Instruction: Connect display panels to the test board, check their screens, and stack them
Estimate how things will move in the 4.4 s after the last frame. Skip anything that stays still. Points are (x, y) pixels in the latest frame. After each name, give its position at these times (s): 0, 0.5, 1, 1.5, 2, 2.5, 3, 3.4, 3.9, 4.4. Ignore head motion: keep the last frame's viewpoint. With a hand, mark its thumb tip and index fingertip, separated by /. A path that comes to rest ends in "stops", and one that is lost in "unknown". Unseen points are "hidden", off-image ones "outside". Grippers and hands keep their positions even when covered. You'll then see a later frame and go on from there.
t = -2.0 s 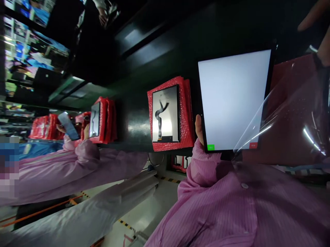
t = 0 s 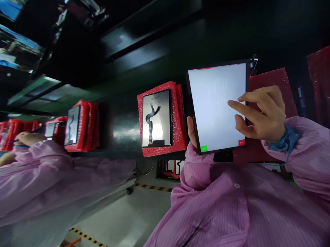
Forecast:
display panel with black ribbon cable: hidden (237, 110) (257, 113) (254, 110) (265, 109) (268, 110) (256, 116) (255, 113) stops
orange flex cable: hidden (211, 95) (211, 95) (211, 95) (211, 95) (211, 95) (211, 95) (219, 117) (221, 119) (198, 96)
right hand: (231, 115)/(224, 106) (267, 102)/(253, 67) (293, 113)/(249, 83) (287, 111)/(247, 83) (269, 116)/(262, 94) (293, 107)/(311, 84) (263, 108)/(264, 98) (224, 122)/(223, 123) (226, 120)/(228, 124) (239, 97)/(234, 109)

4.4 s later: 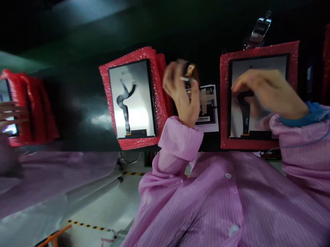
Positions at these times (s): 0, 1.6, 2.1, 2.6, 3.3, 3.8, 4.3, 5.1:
display panel with black ribbon cable: (258, 97) (119, 96) (140, 106) (133, 102) stops
red bubble-wrap sleeve: (258, 97) (119, 102) (142, 109) (133, 104) stops
display panel with black ribbon cable: hidden hidden outside outside outside outside (284, 114) (260, 110)
red bubble-wrap sleeve: hidden hidden outside outside outside outside (279, 116) (257, 112)
orange flex cable: (190, 72) (200, 67) stops
left hand: (196, 84)/(188, 65) (106, 113)/(105, 128) (117, 128)/(127, 138) unknown
right hand: (243, 75)/(234, 91) (243, 81)/(234, 79) (227, 100)/(220, 99) (239, 97)/(231, 92) (329, 124)/outside (317, 148)/(316, 140) unknown

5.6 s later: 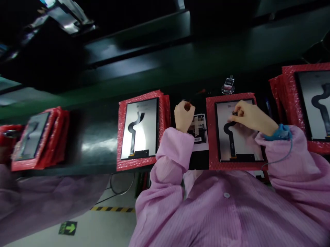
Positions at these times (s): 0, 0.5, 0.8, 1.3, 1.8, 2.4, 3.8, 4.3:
orange flex cable: (188, 104) (186, 94) (199, 103) (206, 121) (207, 128) (208, 130) (199, 122) (199, 122)
left hand: (191, 107)/(191, 109) (189, 97)/(190, 96) (198, 105)/(198, 110) (207, 120)/(206, 125) (205, 129)/(205, 133) (207, 130)/(206, 133) (178, 112)/(184, 107) (198, 142)/(202, 130)
right hand: (229, 118)/(235, 115) (224, 123)/(222, 123) (221, 132)/(220, 135) (213, 125)/(220, 130) (212, 129)/(219, 131) (212, 129)/(218, 131) (227, 103)/(225, 113) (231, 101)/(229, 109)

